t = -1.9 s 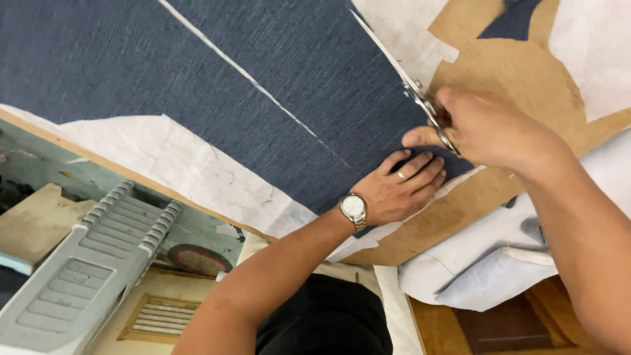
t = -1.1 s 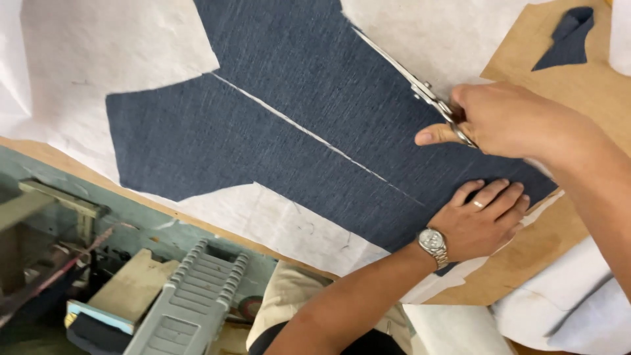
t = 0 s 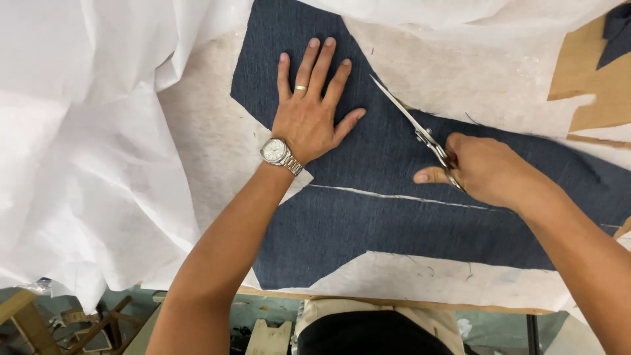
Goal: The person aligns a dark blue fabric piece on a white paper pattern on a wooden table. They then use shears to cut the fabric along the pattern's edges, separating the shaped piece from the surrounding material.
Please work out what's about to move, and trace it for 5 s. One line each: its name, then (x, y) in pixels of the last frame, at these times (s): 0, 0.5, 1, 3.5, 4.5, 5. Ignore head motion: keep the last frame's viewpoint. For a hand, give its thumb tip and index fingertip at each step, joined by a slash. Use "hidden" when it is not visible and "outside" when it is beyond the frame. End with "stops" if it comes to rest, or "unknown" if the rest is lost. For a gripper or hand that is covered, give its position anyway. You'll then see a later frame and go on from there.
metal tailor's shears: (424, 136) (401, 109) (388, 92) (414, 33) (483, 75) (561, 300)
left hand: (368, 109)/(348, 59) (372, 108)/(353, 58) (371, 110)/(350, 69) (343, 74)/(312, 46) unknown
right hand: (413, 177)/(455, 171) (388, 150)/(424, 150) (371, 129)/(401, 133) (422, 79)/(452, 51) (495, 131)/(523, 108) (546, 334)/(572, 343)

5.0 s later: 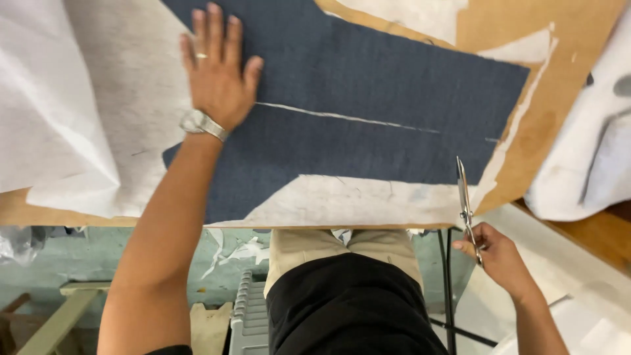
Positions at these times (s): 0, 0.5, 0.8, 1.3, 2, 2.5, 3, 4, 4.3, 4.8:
metal tailor's shears: (466, 214) (546, 180) (557, 178) (510, 180) (503, 177) (505, 181) (479, 177) (442, 166) (432, 171) (406, 165)
white pattern paper offcut: (350, 200) (350, 200) (350, 200) (405, 196) (413, 201) (405, 199) (402, 198) (372, 191) (389, 191) (350, 189)
left hand: (262, 61)/(238, 19) (405, 191)/(401, 168) (522, 227)/(522, 210) (468, 196)/(470, 197) (479, 199)/(476, 198) (473, 197)/(467, 202) (477, 201)/(470, 203) (452, 203)/(442, 200) (413, 180)/(372, 178) (416, 183)/(373, 180)
right hand: (456, 244)/(474, 248) (565, 208)/(594, 195) (593, 202)/(608, 188) (533, 206)/(541, 187) (528, 205)/(536, 185) (528, 207)/(536, 191) (502, 204)/(514, 183) (459, 192)/(471, 174) (446, 195)/(465, 177) (419, 190)/(433, 174)

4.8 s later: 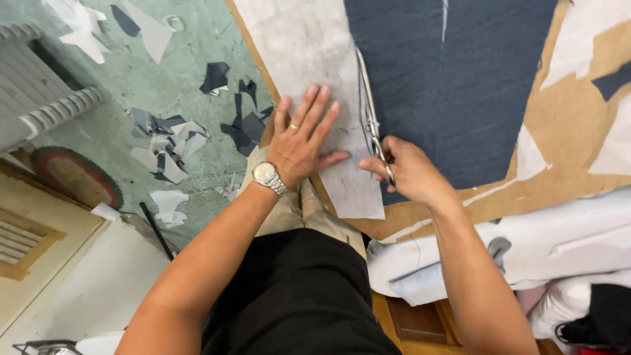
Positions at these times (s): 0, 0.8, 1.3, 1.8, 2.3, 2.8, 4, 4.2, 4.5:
metal tailor's shears: (374, 128) (382, 64) (399, 13) outside outside (303, 16) outside outside outside
white pattern paper offcut: (315, 79) (307, 60) (311, 49) (313, 44) (320, 47) (358, 147) (344, 129) stops
left hand: (354, 152)/(341, 101) (354, 151)/(342, 103) (353, 152)/(341, 103) (349, 153)/(340, 103) (351, 148)/(343, 104) (336, 160)/(341, 141) outside outside outside
right hand: (356, 158)/(375, 162) (376, 104)/(396, 107) (404, 63)/(444, 42) (385, 23)/outside outside (302, 42)/(326, 71) (265, 31)/(299, 40) (253, 13)/(288, 21) outside

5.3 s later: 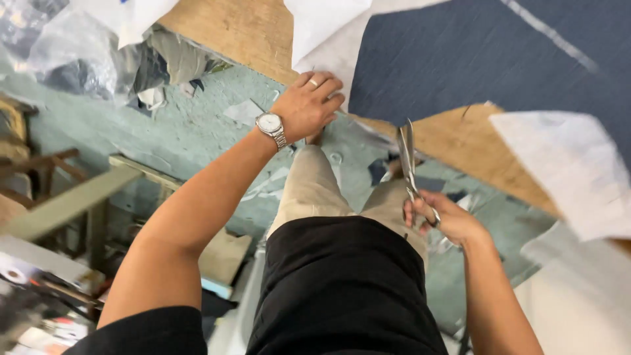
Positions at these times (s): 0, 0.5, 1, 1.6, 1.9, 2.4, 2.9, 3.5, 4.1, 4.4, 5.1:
metal tailor's shears: (410, 180) (341, 144) (343, 122) (344, 87) (332, 86) (308, 27) (313, 14) (342, 6) outside (398, 6) (435, 26)
left hand: (337, 114)/(341, 99) (341, 96)/(339, 94) (337, 92)/(337, 89) (322, 81)/(326, 44) (385, 13)/(396, 8) outside outside outside outside outside outside
right hand: (409, 199)/(407, 212) (321, 163)/(331, 174) (319, 136)/(328, 154) (320, 99)/(330, 120) (309, 81)/(314, 102) (286, 22)/(267, 37) outside/(273, 15) outside/(305, 5) outside outside/(351, 18) (418, 23)/(390, 60)

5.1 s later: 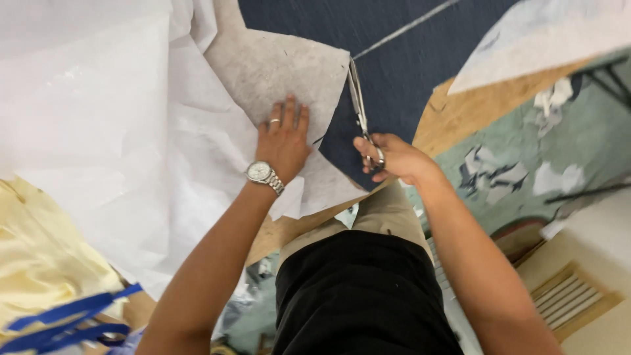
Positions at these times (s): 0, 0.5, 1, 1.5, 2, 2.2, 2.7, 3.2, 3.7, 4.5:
metal tailor's shears: (362, 120) (397, 91) (387, 58) (357, 47) (326, 42) (327, 45) outside outside outside outside
left hand: (308, 150)/(306, 108) (351, 115)/(329, 93) (354, 113)/(333, 90) (355, 109)/(335, 88) (356, 110)/(335, 88) (355, 110)/(335, 89) (576, 68)/(566, 48) outside outside outside
right hand: (354, 138)/(363, 158) (404, 116)/(424, 115) (402, 85)/(425, 74) (372, 73)/(394, 63) (337, 67)/(362, 54) (343, 72)/(366, 58) outside outside outside outside

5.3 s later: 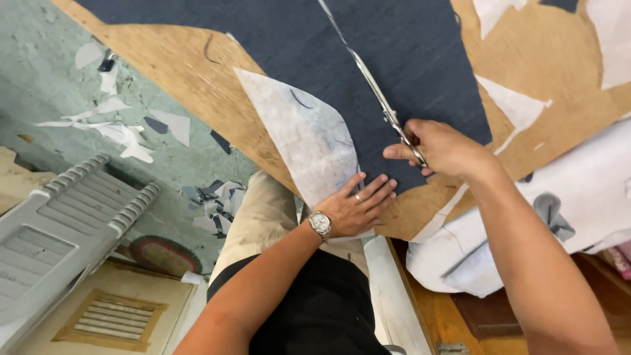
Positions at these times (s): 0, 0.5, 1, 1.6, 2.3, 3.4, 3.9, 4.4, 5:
metal tailor's shears: (390, 116) (364, 63) (326, 1) outside (463, 189) (469, 197) stops
dark blue fabric piece with white backing: (296, 49) (296, 49) (296, 49) (296, 49) (296, 49) (292, 44) (337, 110) (281, 80) (311, 114)
white pattern paper offcut: (311, 138) (311, 138) (311, 138) (311, 138) (328, 165) outside stops
left hand: (381, 215)/(395, 192) (383, 215)/(396, 191) (382, 215)/(397, 192) (392, 235)/(405, 203) (302, 161)/(304, 148) (178, 3)/outside (344, 106)/(327, 56) (271, 96)/(261, 68) (322, 136)/(318, 122)
right hand: (380, 151)/(404, 151) (352, 104)/(384, 108) (318, 43)/(355, 54) (312, 42)/(347, 52) (433, 203)/(448, 203) (344, 232)/(347, 233) (391, 235)/(391, 232) (388, 224)/(387, 217) (387, 226)/(389, 216)

